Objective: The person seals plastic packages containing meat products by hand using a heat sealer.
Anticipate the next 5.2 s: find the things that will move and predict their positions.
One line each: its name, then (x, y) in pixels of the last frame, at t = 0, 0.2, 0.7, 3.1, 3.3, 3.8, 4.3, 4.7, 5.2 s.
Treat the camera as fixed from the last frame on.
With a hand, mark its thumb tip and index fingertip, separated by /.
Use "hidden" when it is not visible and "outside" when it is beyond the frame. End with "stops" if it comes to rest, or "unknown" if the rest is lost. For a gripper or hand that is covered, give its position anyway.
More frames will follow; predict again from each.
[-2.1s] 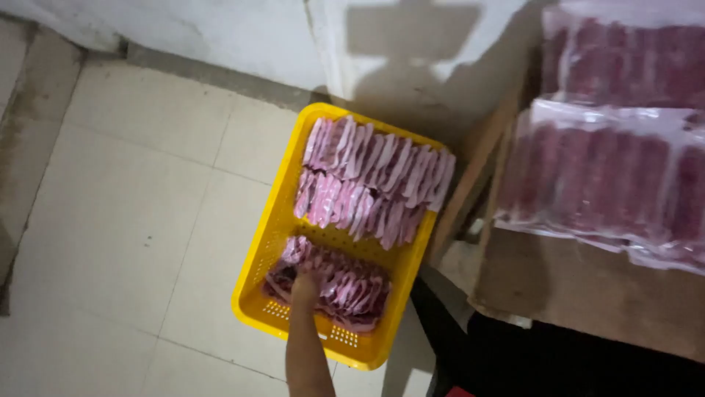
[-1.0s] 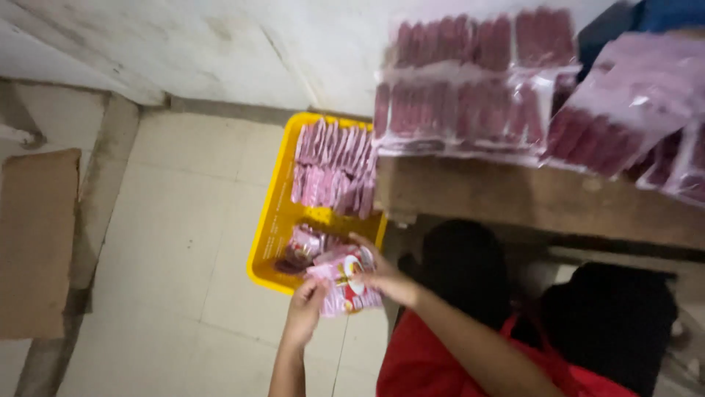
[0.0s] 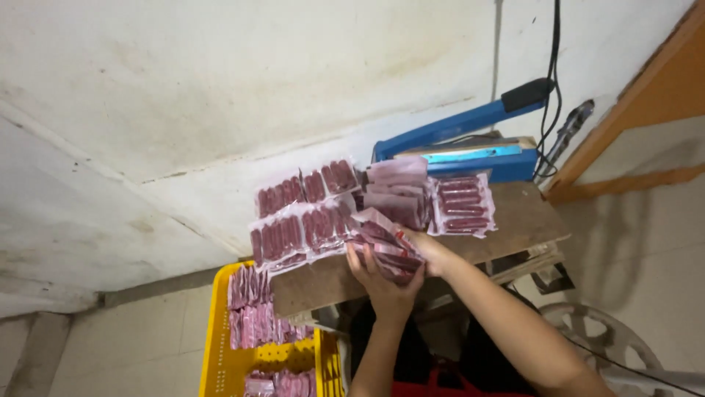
bunch of pink sausage packs: (388, 245) (391, 230) (394, 232) (387, 219) stops
pink plastic pack of sausages: hidden hidden (396, 252) (431, 239) (470, 201) (455, 185) (457, 171) (455, 166) (451, 165)
left hand: (428, 267)/(367, 243) (432, 257)/(389, 236) (405, 262)/(368, 238) (554, 253)/(544, 242) (461, 195)/(417, 159) (439, 169)/(437, 169) (429, 149)/(422, 160) (470, 198)/(459, 157) (461, 185)/(465, 159)
right hand: (390, 227)/(387, 244) (418, 234)/(418, 239) (416, 253)/(423, 240) (454, 223)/(456, 223) (505, 186)/(515, 186) (485, 167)/(485, 171) (480, 154)/(485, 157) (480, 149)/(485, 155) (484, 143)/(485, 148)

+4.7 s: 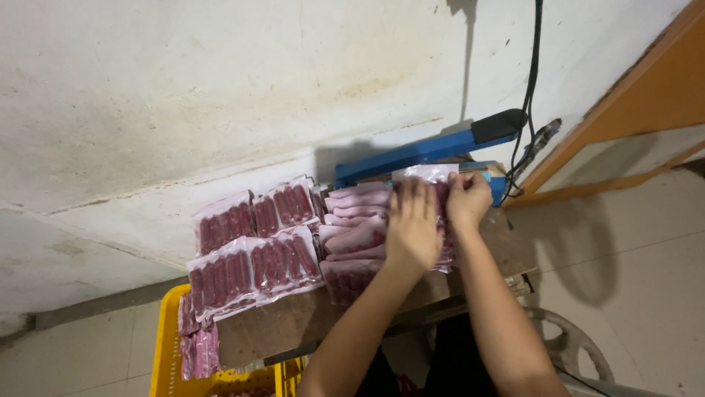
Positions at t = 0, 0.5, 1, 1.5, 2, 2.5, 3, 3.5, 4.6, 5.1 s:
pink plastic pack of sausages: (426, 194) (422, 193) (424, 194) (423, 195) (425, 198) (425, 200) (423, 196) (425, 201) (424, 197) (425, 213)
blue heat sealer lever with black grip: (433, 149) (433, 149) (433, 149) (428, 158) (425, 165) (424, 167) (425, 156) (423, 167) (427, 157) (425, 148)
left hand: (442, 232)/(431, 188) (433, 218)/(437, 189) (433, 215)/(439, 189) (431, 215)/(437, 187) (430, 218)/(437, 187) (430, 217)/(437, 188) (429, 218)/(436, 189) (415, 206)/(405, 184) (408, 199)/(390, 198) (418, 229)/(410, 209)
right hand: (453, 173)/(458, 180) (457, 169)/(458, 174) (503, 161)/(493, 133) (498, 173)/(479, 150) (494, 187)/(474, 163) (494, 195)/(474, 162) (500, 176)/(487, 144) (494, 187)/(482, 161) (506, 187)/(490, 144) (494, 187)/(501, 156)

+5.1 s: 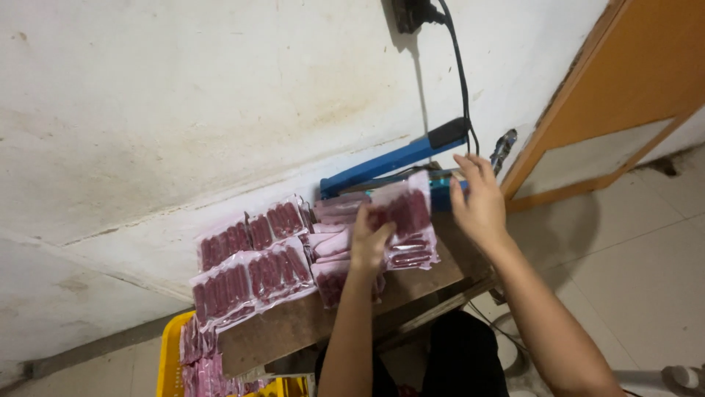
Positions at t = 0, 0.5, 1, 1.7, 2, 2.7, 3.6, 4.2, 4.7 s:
pink plastic pack of sausages: (399, 210) (396, 250) (378, 267) (268, 268) (221, 224) (217, 236) stops
pink plastic pack of sausages: (339, 283) (339, 283) (339, 283) (339, 283) (339, 283) (335, 277) (351, 315) (364, 322) (375, 306)
left hand: (396, 226)/(388, 210) (381, 267)/(365, 240) (348, 261)/(348, 260) (263, 263)/(253, 264) (203, 219)/(197, 223) (304, 272)/(302, 260) (351, 314)/(348, 301) (360, 319)/(360, 302) (365, 307)/(363, 290)
right hand: (453, 182)/(455, 155) (421, 218)/(423, 216) (401, 240)/(402, 239) (387, 248)/(385, 237) (389, 253)/(388, 245) (364, 259)/(371, 255) (383, 286)/(374, 273) (402, 298)/(405, 302) (413, 283)/(416, 280)

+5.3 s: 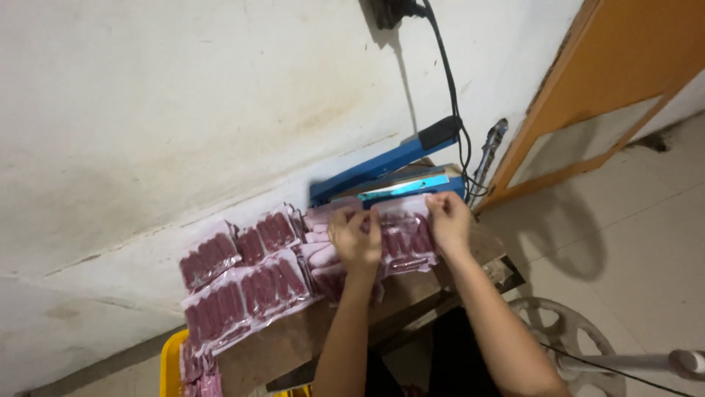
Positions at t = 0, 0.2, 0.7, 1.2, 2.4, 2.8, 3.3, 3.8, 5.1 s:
pink plastic pack of sausages: (403, 224) (399, 208) (393, 199) (392, 196) (396, 203) (397, 201) (396, 202) (394, 198) (399, 201)
left hand: (374, 209)/(370, 217) (371, 190)/(367, 202) (395, 213)/(384, 199) (420, 237)/(408, 200) (422, 235)/(410, 198) (421, 235)/(410, 198) (421, 235)/(409, 198) (421, 235)/(408, 198) (386, 207)/(371, 204)
right hand: (428, 196)/(430, 197) (423, 178)/(427, 183) (416, 176)/(424, 182) (419, 193)/(423, 189) (438, 168)/(434, 165) (437, 170)/(434, 166) (440, 170)/(432, 165) (447, 155)/(434, 144) (452, 163)/(441, 151)

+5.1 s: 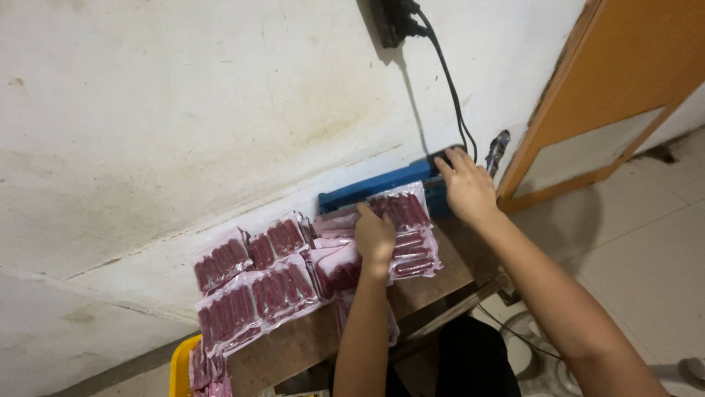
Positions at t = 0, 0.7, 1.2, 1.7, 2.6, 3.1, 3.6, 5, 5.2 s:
pink plastic pack of sausages: (399, 210) (397, 232) (342, 282) (218, 245) (273, 233) stops
pink plastic pack of sausages: (342, 270) (342, 270) (342, 270) (342, 270) (332, 266) (333, 267) (369, 253) (395, 195) (395, 198)
blue heat sealer lever with black grip: (393, 180) (385, 168) stops
left hand: (386, 215)/(372, 213) (380, 247)/(369, 226) (325, 286)/(323, 272) (197, 238)/(189, 238) (315, 275)/(312, 265) (348, 281)/(311, 267) (355, 265)/(344, 255) (399, 219)/(401, 200) (398, 220)/(399, 201)
right hand: (449, 173)/(438, 162) (422, 215)/(423, 200) (369, 261)/(368, 260) (405, 270)/(403, 261) (358, 245)/(361, 244) (350, 239)/(351, 239) (393, 247)/(395, 232) (416, 174)/(427, 172) (440, 158)/(425, 138)

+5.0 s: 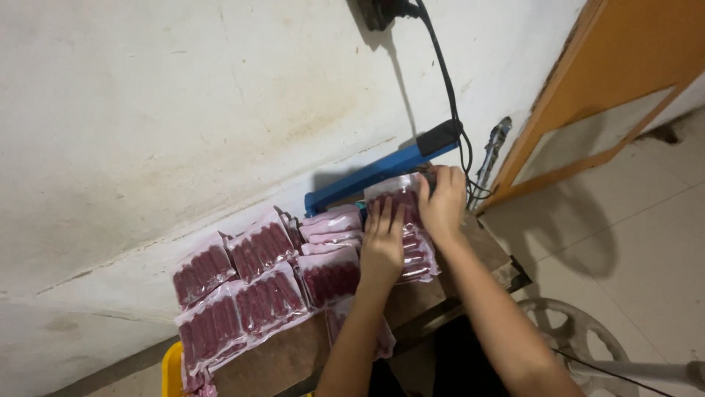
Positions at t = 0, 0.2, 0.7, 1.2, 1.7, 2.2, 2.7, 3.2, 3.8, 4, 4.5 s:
pink plastic pack of sausages: (395, 202) (396, 204) (397, 209) (395, 213) (396, 213) (394, 208) (395, 211) (396, 208) (392, 216) (394, 237) (381, 288)
blue heat sealer lever with black grip: (384, 167) (383, 169) (386, 182) (385, 181) (386, 180) (383, 176) (385, 180) (386, 177) (380, 171) stops
left hand: (401, 227)/(403, 206) (400, 227)/(400, 205) (402, 227)/(402, 205) (430, 245)/(411, 208) (431, 245)/(412, 209) (430, 245)/(412, 210) (388, 219)/(374, 204) (382, 211)/(368, 214) (396, 221)/(386, 211) (386, 242)/(378, 224) (362, 292)/(350, 259)
right hand: (419, 176)/(431, 173) (448, 162)/(431, 139) (451, 183)/(439, 165) (450, 187)/(438, 166) (454, 185)/(437, 164) (456, 180)/(438, 155) (456, 188)/(439, 166) (462, 186)/(442, 161) (454, 197)/(451, 172) (444, 210)/(446, 190) (416, 233)/(413, 220)

